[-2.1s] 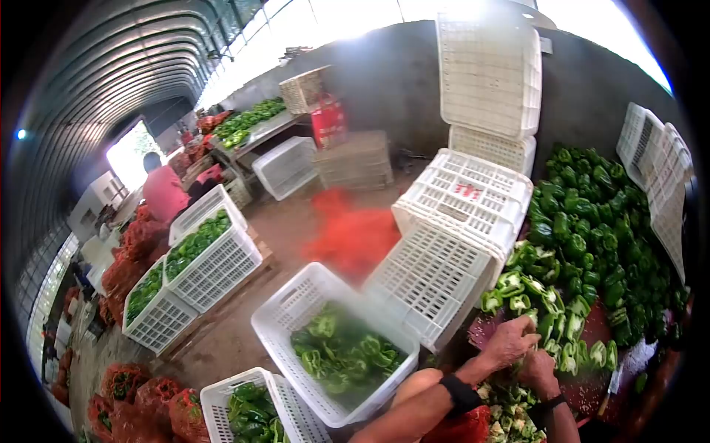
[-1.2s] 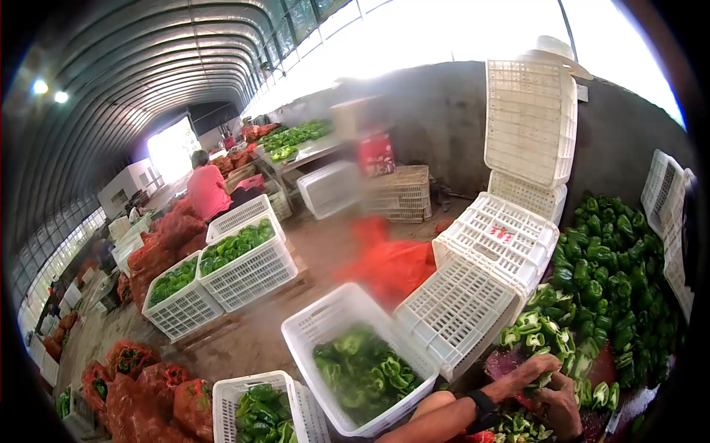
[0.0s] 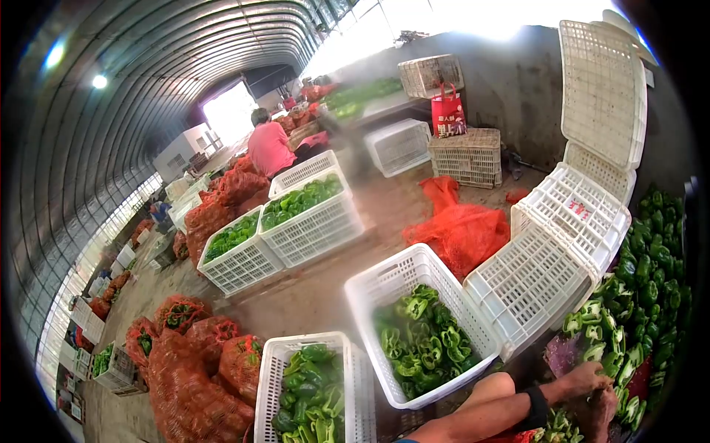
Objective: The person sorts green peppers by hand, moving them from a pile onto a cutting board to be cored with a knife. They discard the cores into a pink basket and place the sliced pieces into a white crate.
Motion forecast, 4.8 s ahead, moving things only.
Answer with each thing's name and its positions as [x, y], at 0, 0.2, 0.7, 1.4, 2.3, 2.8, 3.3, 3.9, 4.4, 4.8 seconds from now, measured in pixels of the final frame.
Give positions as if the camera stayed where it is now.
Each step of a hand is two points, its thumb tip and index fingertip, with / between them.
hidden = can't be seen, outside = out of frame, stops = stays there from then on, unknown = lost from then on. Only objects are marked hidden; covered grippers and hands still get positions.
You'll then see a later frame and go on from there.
green pepper half: hidden hidden hidden [604, 385] [603, 384] [604, 389] [590, 376] [598, 388] [513, 347] [390, 356]
left hand: [608, 381]/[601, 372] [606, 381]/[604, 369] [591, 410]/[610, 383] [611, 390]/[613, 375] [605, 377]/[612, 355] [607, 375]/[613, 353] [593, 370]/[602, 359] [597, 387]/[602, 386] [515, 336]/[534, 332] [389, 346]/[419, 339]
right hand: [579, 398]/[592, 384] [581, 402]/[594, 386] [605, 395]/[598, 398] [593, 397]/[594, 387] [599, 402]/[605, 390] [614, 404]/[613, 392] [610, 407]/[606, 405] [602, 395]/[604, 391] [587, 396]/[585, 395] [582, 397]/[578, 400]

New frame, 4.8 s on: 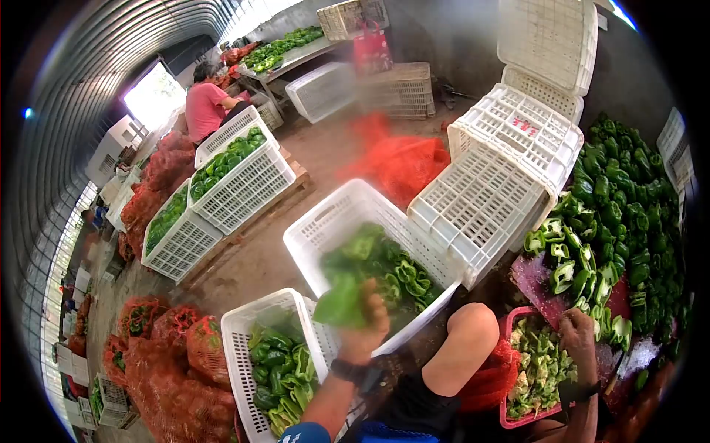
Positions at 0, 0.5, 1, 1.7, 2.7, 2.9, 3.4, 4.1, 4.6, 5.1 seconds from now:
green pepper half: [600, 319] [600, 319] [595, 320] [584, 319] [593, 297] [590, 298] [595, 306] [603, 290] [600, 310] [597, 311]
left hand: [338, 292]/[369, 278] [358, 298]/[353, 285] [580, 269]/[586, 251] [599, 323]/[600, 315] [609, 284]/[601, 287] [601, 290]/[596, 289] [605, 315]/[600, 298] [611, 263]/[613, 275] [608, 294]/[607, 297] [603, 296]/[598, 299]
right hand: [564, 318]/[561, 322] [604, 321]/[603, 323] [597, 322]/[599, 333] [596, 311]/[596, 327] [592, 305]/[600, 297] [594, 302]/[603, 292] [596, 310]/[598, 302] [620, 315]/[615, 308] [606, 320]/[610, 304] [601, 316]/[600, 307]

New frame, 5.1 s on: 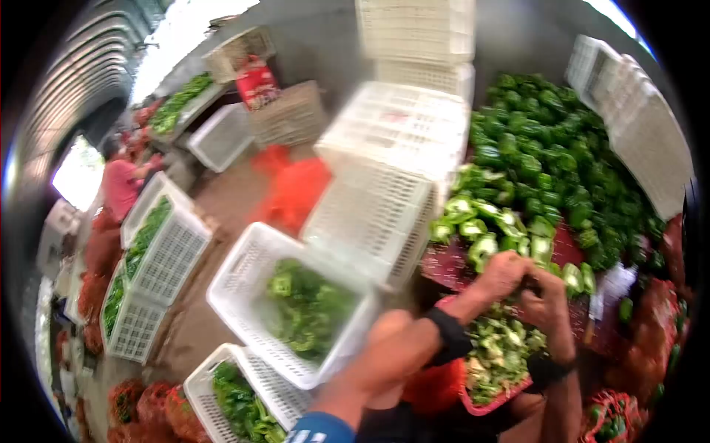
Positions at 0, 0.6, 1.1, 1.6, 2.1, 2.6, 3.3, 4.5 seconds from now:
green pepper half: [526, 281] [337, 257] hidden hidden hidden hidden hidden hidden
green pepper half: hidden [501, 292] [498, 292] [507, 286] [523, 266] [523, 273] [529, 264] [528, 270]
left hand: [528, 264]/[524, 268] [341, 261]/[333, 249] [386, 270]/[386, 261] [518, 269]/[517, 267] [530, 263]/[523, 262] [516, 275]/[520, 262] [529, 252]/[532, 241] [496, 224]/[495, 223]
right hand: [528, 289]/[523, 280] [536, 291]/[535, 292] [506, 303]/[508, 303] [522, 289]/[520, 280] [515, 286]/[522, 275] [521, 282]/[522, 278] [560, 276]/[544, 286] [517, 286]/[537, 265]

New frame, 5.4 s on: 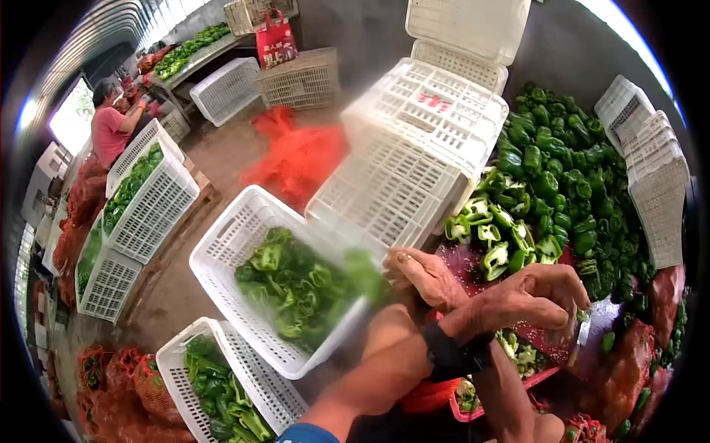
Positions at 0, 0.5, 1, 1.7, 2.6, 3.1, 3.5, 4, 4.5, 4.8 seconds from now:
green pepper half: hidden hidden [570, 303] [560, 312] [546, 319] [544, 323] [560, 317] [535, 306] [540, 276] [549, 272]
left hand: [562, 315]/[582, 299] [537, 257]/[532, 253] [556, 256]/[551, 251] [565, 277]/[560, 272] [567, 286]/[564, 279] [563, 292]/[560, 284] [564, 293]/[557, 286] [553, 295]/[546, 291] [547, 281]/[549, 275] [551, 282]/[562, 268]
right hand: [412, 267]/[408, 259] [554, 289]/[551, 288] [573, 303]/[577, 314] [560, 312]/[565, 316] [546, 322]/[547, 320] [545, 331]/[543, 320] [562, 310]/[555, 306] [524, 312]/[531, 298] [545, 299]/[546, 293] [558, 302]/[562, 283]

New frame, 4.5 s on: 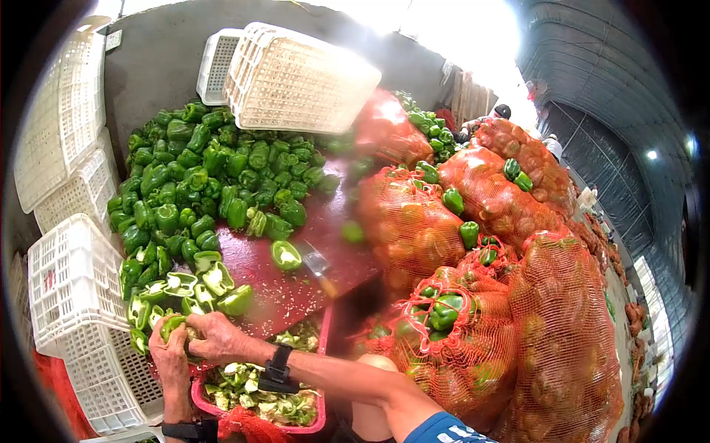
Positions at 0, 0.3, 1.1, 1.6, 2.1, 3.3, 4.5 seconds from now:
green pepper half: [174, 329] [167, 325] [153, 330] [184, 331] [223, 340] hidden hidden
green pepper half: [235, 300] [235, 300] [235, 300] [235, 300] [235, 300] [235, 300] [196, 322]
left hand: [180, 326]/[180, 319] [174, 331]/[170, 310] [151, 323]/[146, 307] [192, 341]/[167, 305] [173, 330]/[154, 312] [181, 356]/[179, 352] [177, 310]/[180, 306]
right hand: [191, 341]/[192, 331] [195, 334]/[186, 315] [204, 332]/[209, 336] [198, 332]/[188, 320] [227, 340]/[220, 331] [220, 281]/[226, 280] [186, 332]/[189, 316]

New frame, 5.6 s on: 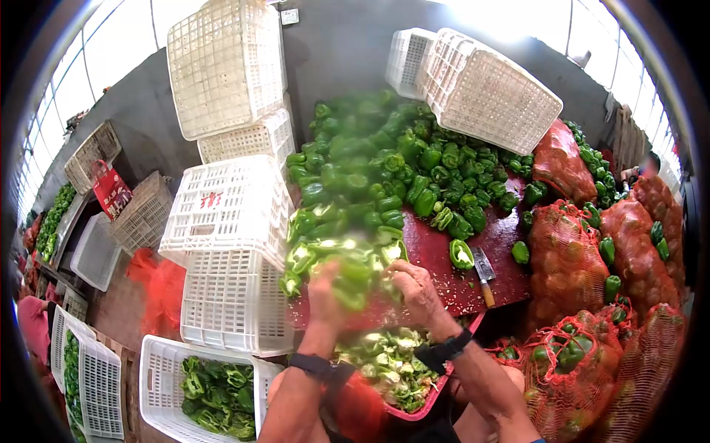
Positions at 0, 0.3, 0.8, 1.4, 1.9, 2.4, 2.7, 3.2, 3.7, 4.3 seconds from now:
green pepper half: [353, 280] [364, 290] [411, 296] [223, 371] hidden hidden hidden hidden hidden hidden
green pepper half: hidden hidden hidden [308, 294] [315, 286] [340, 300] [342, 302] [357, 299] [363, 295] [377, 267]
left hand: [332, 261]/[347, 258] [347, 263]/[369, 259] [338, 265]/[337, 263] [346, 299]/[338, 278] [255, 268]/[255, 262] [287, 271]/[289, 270] [343, 289]/[338, 284] [366, 301]/[373, 287] [351, 303]/[351, 269] [375, 284]/[372, 264]
right hand: [391, 280]/[378, 277] [368, 308]/[364, 270] [410, 302]/[414, 282] [264, 315]/[264, 305] [323, 278]/[333, 275] [345, 295]/[352, 286] [344, 303]/[349, 288] [361, 296]/[365, 294] [392, 272]/[384, 264] [377, 281]/[379, 262]

